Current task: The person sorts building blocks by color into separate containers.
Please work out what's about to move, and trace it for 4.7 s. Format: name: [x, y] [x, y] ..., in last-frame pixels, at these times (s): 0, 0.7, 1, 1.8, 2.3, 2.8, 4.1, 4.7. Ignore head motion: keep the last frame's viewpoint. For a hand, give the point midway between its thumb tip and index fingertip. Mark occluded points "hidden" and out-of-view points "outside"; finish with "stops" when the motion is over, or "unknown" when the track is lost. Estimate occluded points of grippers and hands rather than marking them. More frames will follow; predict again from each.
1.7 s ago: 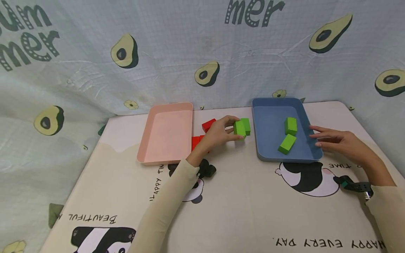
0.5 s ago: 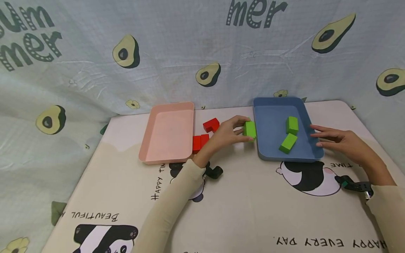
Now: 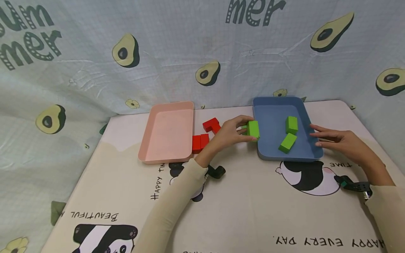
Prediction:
green block: [254, 129] [258, 131] [260, 131] [265, 132] [266, 131] [268, 131] [275, 126] [276, 125]
left hand: [252, 131] [256, 132] [257, 132] [263, 132] [264, 132] [266, 132] [274, 127] [275, 125]

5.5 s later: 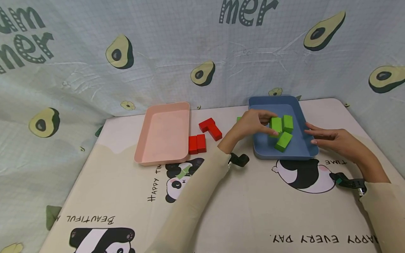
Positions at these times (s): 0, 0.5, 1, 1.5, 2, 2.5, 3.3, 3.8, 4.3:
green block: [276, 126] [276, 125] [276, 127] [276, 127] [275, 124] [274, 122] [279, 122] [281, 122] [281, 119]
left hand: [275, 126] [274, 126] [275, 127] [275, 127] [274, 124] [273, 120] [279, 120] stops

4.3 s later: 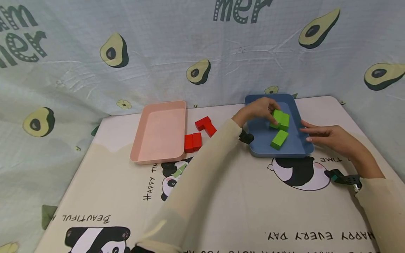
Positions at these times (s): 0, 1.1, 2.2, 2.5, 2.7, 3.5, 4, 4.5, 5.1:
left hand: [277, 117] [273, 116] [238, 122] [237, 123] [237, 123] [237, 126] [240, 128] [239, 125] [241, 124]

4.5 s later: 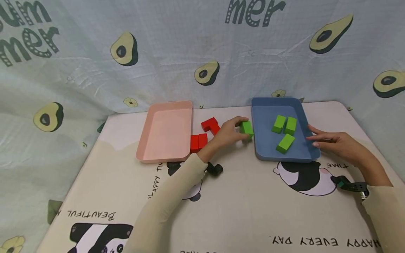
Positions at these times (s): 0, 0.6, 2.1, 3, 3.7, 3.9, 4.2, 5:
green block: [247, 129] [248, 128] [249, 134] [255, 134] [258, 134] [260, 134] [263, 134] [267, 135]
left hand: [246, 128] [248, 126] [249, 133] [256, 134] [259, 134] [261, 134] [263, 133] [266, 134]

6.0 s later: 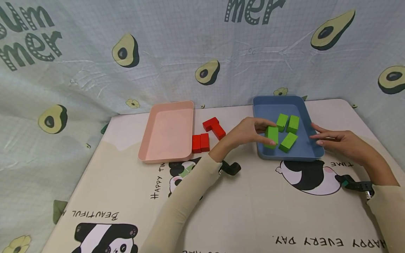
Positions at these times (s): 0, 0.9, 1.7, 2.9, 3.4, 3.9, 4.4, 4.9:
green block: [272, 136] [275, 136] [277, 136] stops
left hand: [272, 136] [275, 136] [278, 135] stops

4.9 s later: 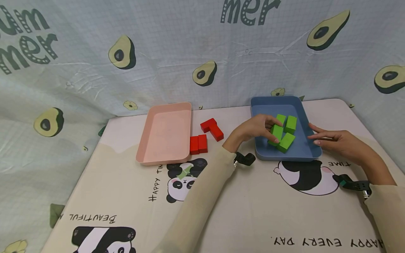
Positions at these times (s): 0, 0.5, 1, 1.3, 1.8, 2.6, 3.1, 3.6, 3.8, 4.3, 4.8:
green block: [277, 134] [272, 141] stops
left hand: [278, 134] [279, 133] [261, 132] [244, 136] [208, 136] [165, 140] [148, 139] [134, 138] [131, 136] [134, 136] [140, 139]
right hand: [308, 141] [308, 141] [308, 141] [309, 141] [308, 138] [287, 136] [268, 138] [245, 140] [235, 141] [215, 145] [202, 144]

